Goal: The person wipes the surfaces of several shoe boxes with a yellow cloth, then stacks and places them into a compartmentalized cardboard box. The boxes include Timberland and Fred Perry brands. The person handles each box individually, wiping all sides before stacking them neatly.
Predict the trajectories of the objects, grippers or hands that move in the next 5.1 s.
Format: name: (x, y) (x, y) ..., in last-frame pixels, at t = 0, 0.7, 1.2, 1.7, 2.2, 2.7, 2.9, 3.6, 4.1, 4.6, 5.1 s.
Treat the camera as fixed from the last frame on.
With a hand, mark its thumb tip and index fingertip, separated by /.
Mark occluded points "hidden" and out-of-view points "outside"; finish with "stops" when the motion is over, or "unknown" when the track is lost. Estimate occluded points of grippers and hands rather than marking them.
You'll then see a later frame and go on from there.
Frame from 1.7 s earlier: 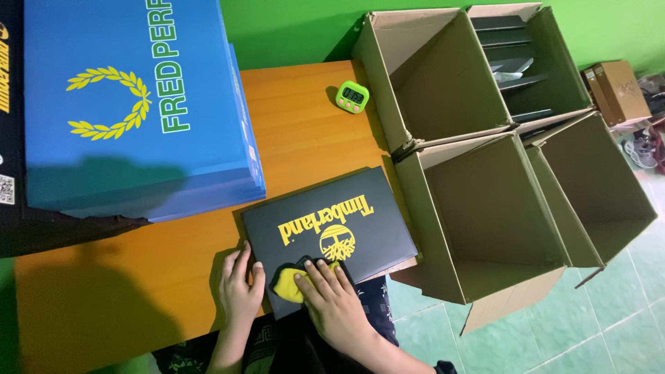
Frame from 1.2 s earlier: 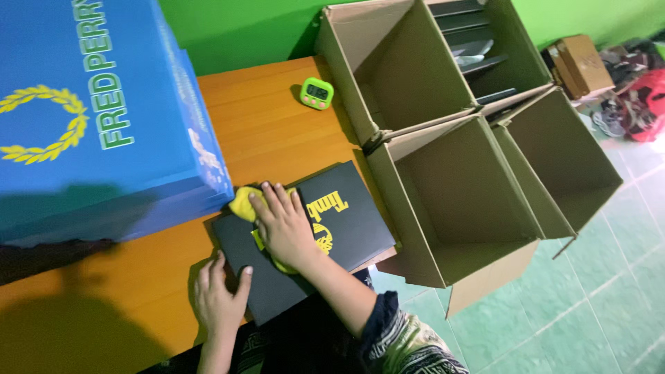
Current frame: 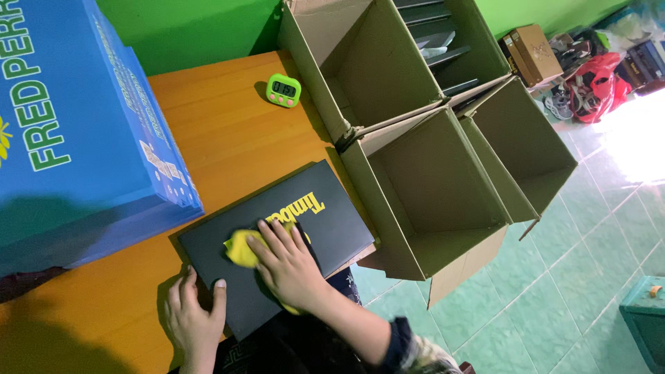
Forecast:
yellow cloth with black trim: (260, 255) (248, 210) (286, 272) (246, 204) (305, 264) (292, 180) (310, 237) (244, 216) (328, 197) (216, 280) (341, 225)
left hand: (221, 282)/(192, 269) (221, 284)/(193, 270) (224, 286)/(193, 272) (219, 284)/(190, 272) (222, 284)/(195, 271) (218, 279)/(190, 266) (217, 277)/(190, 263) (215, 280)/(187, 264) (211, 280)/(187, 263) (188, 296)/(188, 262) (207, 257)/(176, 254)
right hand: (259, 266)/(252, 237) (245, 216)/(239, 187) (290, 293)/(276, 265) (238, 212)/(230, 182) (314, 288)/(301, 257) (286, 177)/(286, 152) (308, 246)/(305, 216) (249, 224)/(251, 194) (323, 196)/(334, 172) (223, 289)/(215, 255) (338, 208)/(351, 190)

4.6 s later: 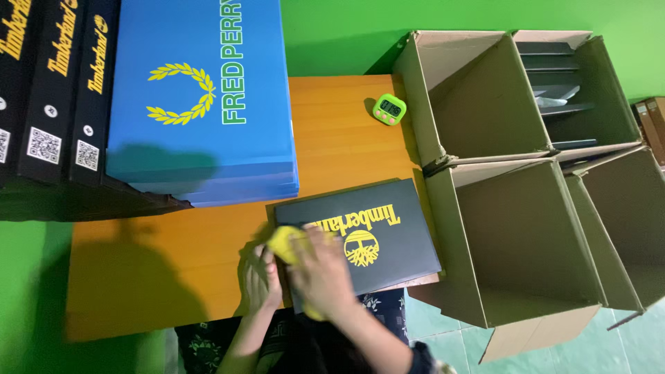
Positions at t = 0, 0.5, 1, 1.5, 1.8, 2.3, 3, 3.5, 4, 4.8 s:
black Timberland box with white underside: (356, 243) (348, 252) (357, 255) (373, 257) (353, 255) (355, 264) (361, 257) (365, 255) (359, 258) (358, 256)
yellow cloth with black trim: (294, 257) (411, 240) (432, 257) (468, 268) (266, 269) (437, 251) (354, 258) (339, 254) (435, 240) (386, 235)
left hand: (271, 263)/(273, 237) (289, 238)/(264, 231) (286, 266)/(252, 229) (301, 288)/(278, 254) (269, 266)/(269, 248) (299, 291)/(277, 264) (300, 286)/(280, 261) (301, 285)/(282, 260) (300, 288)/(280, 258) (293, 287)/(273, 257)
right hand: (298, 267)/(298, 235) (412, 223)/(428, 209) (446, 237)/(455, 225) (483, 270)/(499, 251) (262, 299)/(262, 263) (449, 246)/(453, 235) (352, 268)/(357, 256) (326, 270)/(335, 245) (438, 241)/(438, 230) (379, 245)/(389, 235)

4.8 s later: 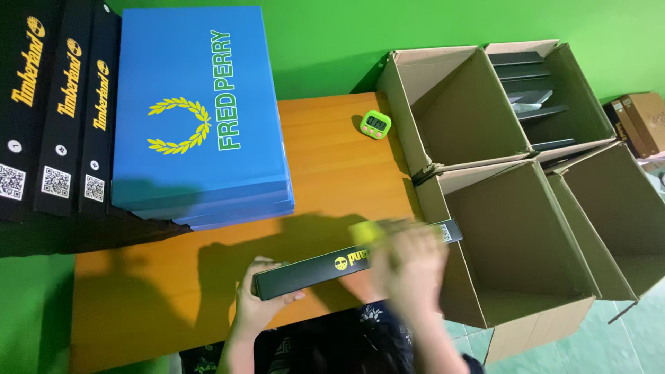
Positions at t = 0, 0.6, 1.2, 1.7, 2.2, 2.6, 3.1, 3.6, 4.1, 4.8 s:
black Timberland box with white underside: (359, 259) (361, 263) (361, 268) (362, 255) (355, 258) (347, 252) (380, 259) (380, 267) (379, 266) (383, 275)
yellow cloth with black trim: (382, 236) (293, 272) (434, 238) (318, 258) (435, 249) (436, 239) (425, 229) (315, 280) (437, 247) (461, 258)
left hand: (299, 296)/(277, 268) (293, 290)/(284, 263) (305, 300)/(284, 272) (293, 287)/(275, 267) (303, 292)/(281, 267) (284, 287)/(258, 256) (328, 305)/(299, 243) (286, 281)/(305, 246) (326, 287)/(310, 258) (325, 296)/(310, 268)
right hand: (377, 246)/(386, 235) (267, 299)/(269, 261) (409, 234)/(413, 234) (308, 281)/(312, 256) (467, 227)/(440, 216) (471, 218)/(449, 218) (418, 228)/(418, 223) (291, 308)/(307, 261) (407, 252)/(414, 229) (445, 246)/(444, 239)

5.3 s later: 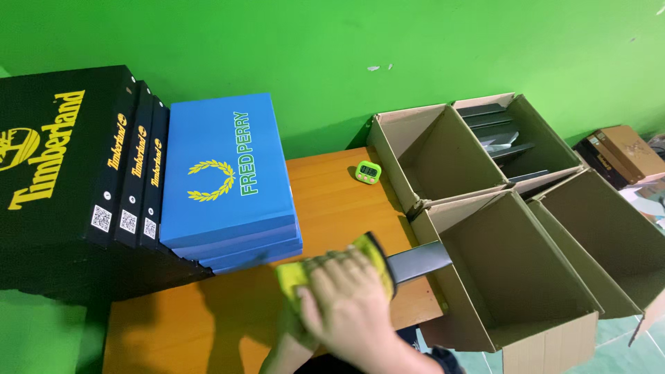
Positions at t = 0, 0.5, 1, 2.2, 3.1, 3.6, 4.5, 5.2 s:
black Timberland box with white underside: (374, 274) (368, 275) (332, 293) (349, 290) (353, 277) (346, 283) (349, 287) (350, 278)
yellow cloth with black trim: (332, 273) (407, 276) (411, 263) (279, 302) (278, 296) (416, 253) (416, 263) (300, 292)
left hand: (319, 290)/(323, 279) (333, 302)/(318, 283) (290, 332)/(269, 291) (281, 322)/(279, 308) (290, 318)/(284, 302) (298, 314)/(295, 309) (305, 321)/(292, 311) (297, 323)/(288, 307)
right hand: (301, 288)/(312, 269) (440, 254)/(420, 248) (434, 246)/(420, 241) (267, 330)/(263, 297) (264, 314)/(259, 291) (405, 264)/(403, 254) (406, 268)/(407, 260) (281, 303)/(288, 279)

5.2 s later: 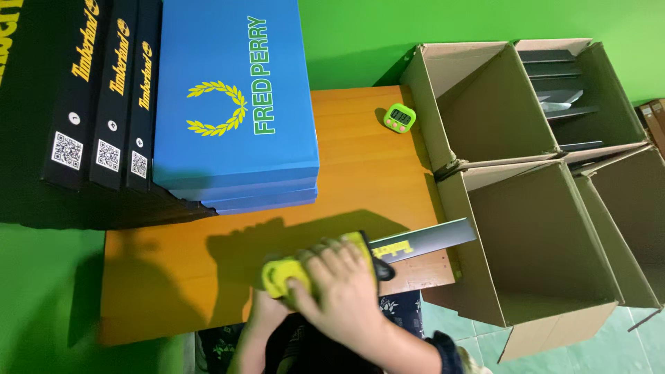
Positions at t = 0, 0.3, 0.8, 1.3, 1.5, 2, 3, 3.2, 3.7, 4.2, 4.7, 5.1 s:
black Timberland box with white underside: (372, 255) (393, 251) (392, 256) (385, 256) (386, 258) (377, 249) (418, 271) (405, 258) (401, 253) (415, 269) (420, 278) (414, 279)
yellow cloth with black trim: (317, 270) (343, 268) (388, 241) (326, 273) (348, 260) (450, 226) (459, 248) (535, 250) (509, 286) (467, 248) (371, 295) (493, 253)
left hand: (304, 288)/(296, 269) (330, 287)/(320, 268) (328, 286)/(323, 278) (319, 289)/(316, 271) (319, 290)/(306, 268) (322, 282)/(312, 269) (365, 302)/(348, 251) (352, 287)/(337, 245) (350, 290)/(336, 251) (359, 297)/(341, 256) (353, 298)/(336, 261) (361, 306)/(344, 270)
right hand: (294, 281)/(304, 254) (319, 276)/(324, 256) (405, 237)/(406, 239) (302, 297)/(302, 256) (325, 276)/(336, 265) (490, 211)/(463, 202) (460, 241)/(472, 244) (614, 248)/(607, 220) (532, 291)/(547, 268) (471, 258)/(472, 223) (342, 322)/(349, 286) (508, 250)/(494, 229)

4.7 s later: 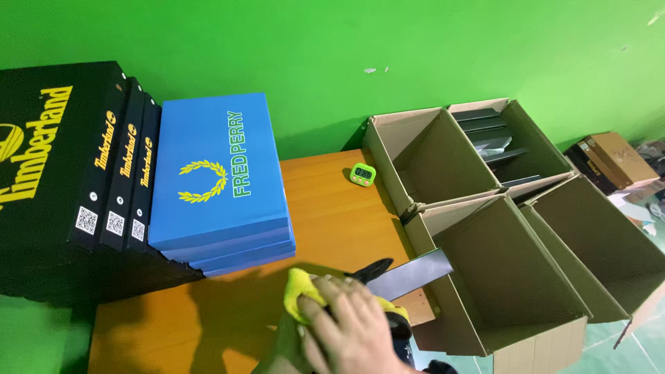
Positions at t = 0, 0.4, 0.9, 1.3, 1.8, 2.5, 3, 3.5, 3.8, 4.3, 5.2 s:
black Timberland box with white underside: (379, 292) (375, 293) (368, 281) (363, 296) (344, 299) (340, 287) (343, 286) (341, 288) (342, 289) (344, 286) (340, 281)
yellow cloth with black trim: (330, 301) (429, 260) (385, 271) (428, 268) (428, 295) (312, 317) (370, 263) (364, 239) (343, 254) (295, 302) (299, 308)
left hand: (333, 327)/(313, 294) (336, 328)/(317, 296) (332, 316)/(322, 292) (311, 309)/(283, 271) (284, 306)/(263, 291) (275, 314)/(261, 294) (281, 315)/(266, 297) (280, 316)/(265, 297) (281, 316)/(266, 297) (272, 309)/(271, 296) (275, 313)/(266, 291)
right hand: (311, 329)/(312, 295) (437, 255)/(429, 242) (409, 262)/(395, 254) (435, 282)/(424, 273) (443, 290)/(434, 279) (301, 330)/(295, 314) (361, 267)/(360, 255) (353, 237)/(354, 225) (331, 255)/(336, 239) (280, 312)/(280, 286) (292, 320)/(287, 295)

